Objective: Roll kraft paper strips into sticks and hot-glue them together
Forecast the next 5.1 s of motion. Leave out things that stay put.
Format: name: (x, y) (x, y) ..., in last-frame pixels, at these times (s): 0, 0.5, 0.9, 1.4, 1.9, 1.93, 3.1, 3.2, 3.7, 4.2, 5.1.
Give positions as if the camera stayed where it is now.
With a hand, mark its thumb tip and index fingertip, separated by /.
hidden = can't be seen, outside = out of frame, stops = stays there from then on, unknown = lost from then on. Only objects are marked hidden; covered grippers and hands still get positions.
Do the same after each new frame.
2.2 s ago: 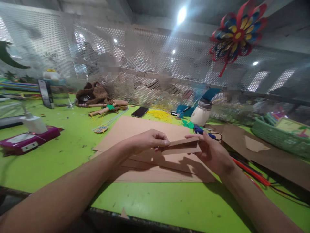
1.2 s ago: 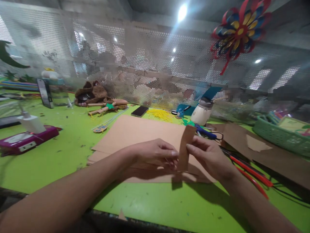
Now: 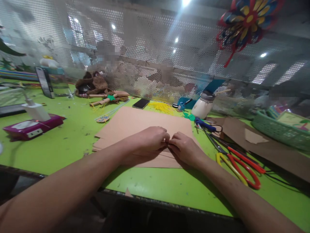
left hand: (167, 144)/(165, 147) (165, 144)/(162, 147) (160, 146)/(159, 147) (169, 144)/(164, 145) (164, 145)/(160, 146) (164, 145)/(160, 146) (174, 137)/(167, 150) (176, 138)/(168, 150) (175, 140)/(171, 145) (179, 141)/(176, 146) (173, 144)/(170, 148)
right hand: (170, 145)/(168, 147) (176, 146)/(174, 149) (182, 148)/(178, 151) (172, 144)/(174, 148) (180, 149)/(175, 150) (180, 149)/(175, 150) (180, 142)/(176, 142) (181, 141)/(176, 140) (183, 135)/(179, 130) (181, 134)/(183, 142) (184, 133)/(184, 132)

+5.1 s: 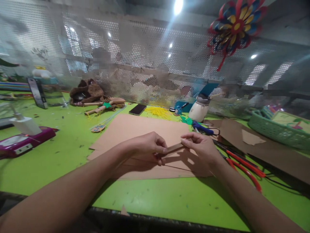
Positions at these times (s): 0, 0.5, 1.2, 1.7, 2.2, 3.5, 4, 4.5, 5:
folded kraft paper strip: (171, 150) (174, 154) (175, 152) (176, 145) (183, 152) (167, 152) stops
left hand: (171, 153)/(168, 157) (172, 154)/(171, 159) (176, 151)/(175, 153) (174, 148)/(173, 148) (177, 154)/(182, 154) (165, 151)/(166, 154) (166, 152)/(164, 158) (164, 152)/(163, 157) (166, 153)/(163, 156)
right hand: (182, 140)/(182, 138) (181, 140)/(181, 140) (186, 134)/(181, 134) (193, 132)/(184, 129) (188, 154)/(183, 149) (171, 153)/(170, 155) (169, 153)/(168, 156) (170, 154)/(171, 158) (173, 157)/(175, 160)

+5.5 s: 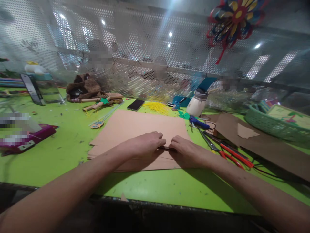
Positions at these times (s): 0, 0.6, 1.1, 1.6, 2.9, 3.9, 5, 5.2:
folded kraft paper strip: (166, 148) (165, 146) (165, 148) (165, 149) (164, 145) (164, 148) (172, 131) (169, 138)
left hand: (164, 149)/(160, 150) (164, 149)/(161, 150) (164, 149)/(160, 151) (162, 150)/(158, 152) (161, 149)/(159, 151) (162, 152)/(160, 155) (170, 142)/(167, 138) (170, 144)/(170, 138)
right hand: (172, 152)/(172, 153) (168, 151)/(170, 152) (169, 152)/(171, 153) (170, 153)/(171, 153) (167, 151)/(170, 152) (168, 152)/(170, 153) (176, 126)/(178, 115) (171, 131)/(174, 119)

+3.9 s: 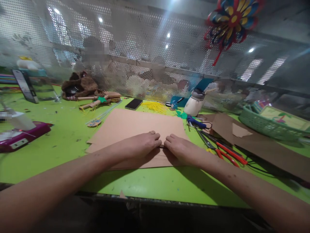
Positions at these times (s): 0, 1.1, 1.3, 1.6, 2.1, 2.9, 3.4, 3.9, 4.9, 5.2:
folded kraft paper strip: (162, 146) (170, 129) (168, 136) (165, 139) (165, 142) (160, 133) (152, 123) (148, 118) (144, 115) (145, 115)
scissors with yellow and red handles: (213, 148) (213, 148) (213, 148) (213, 148) (213, 148) (211, 148) (212, 149) (204, 147) (172, 144) (173, 144)
left hand: (160, 150)/(158, 152) (168, 139)/(166, 136) (168, 141)/(168, 136) (168, 136)/(167, 138) (169, 139)/(169, 140) (162, 131)/(160, 131) (153, 122)/(153, 122) (149, 117)/(149, 117) (147, 114)/(146, 115) (147, 114)/(147, 115)
right hand: (166, 150)/(167, 151) (174, 124)/(176, 114) (170, 128)/(172, 117) (169, 131)/(169, 120) (167, 135)/(167, 123) (215, 156)/(212, 153) (219, 160)/(213, 144) (209, 159)/(200, 144) (177, 155)/(169, 139) (178, 156)/(169, 139)

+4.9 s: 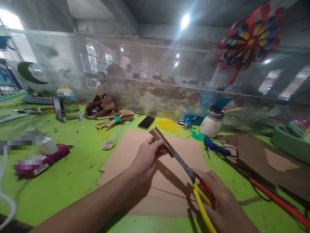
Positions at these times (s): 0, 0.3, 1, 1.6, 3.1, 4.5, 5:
folded kraft paper strip: (162, 142) (163, 142) (164, 144) (165, 145) (169, 147) (172, 152) (172, 154)
left hand: (165, 141)/(164, 141) (165, 141)/(164, 141) (167, 144)/(168, 143) (168, 146)/(168, 144) (173, 150)/(172, 148) (174, 154)/(174, 151) (175, 156)/(175, 153)

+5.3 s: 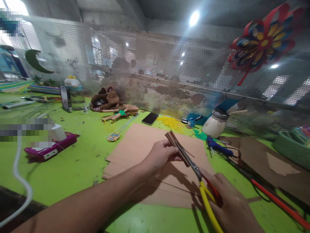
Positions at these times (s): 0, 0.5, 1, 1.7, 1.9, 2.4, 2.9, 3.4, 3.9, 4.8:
folded kraft paper strip: (178, 149) (178, 149) (178, 152) (181, 154) (181, 154) (182, 154) (185, 156) stops

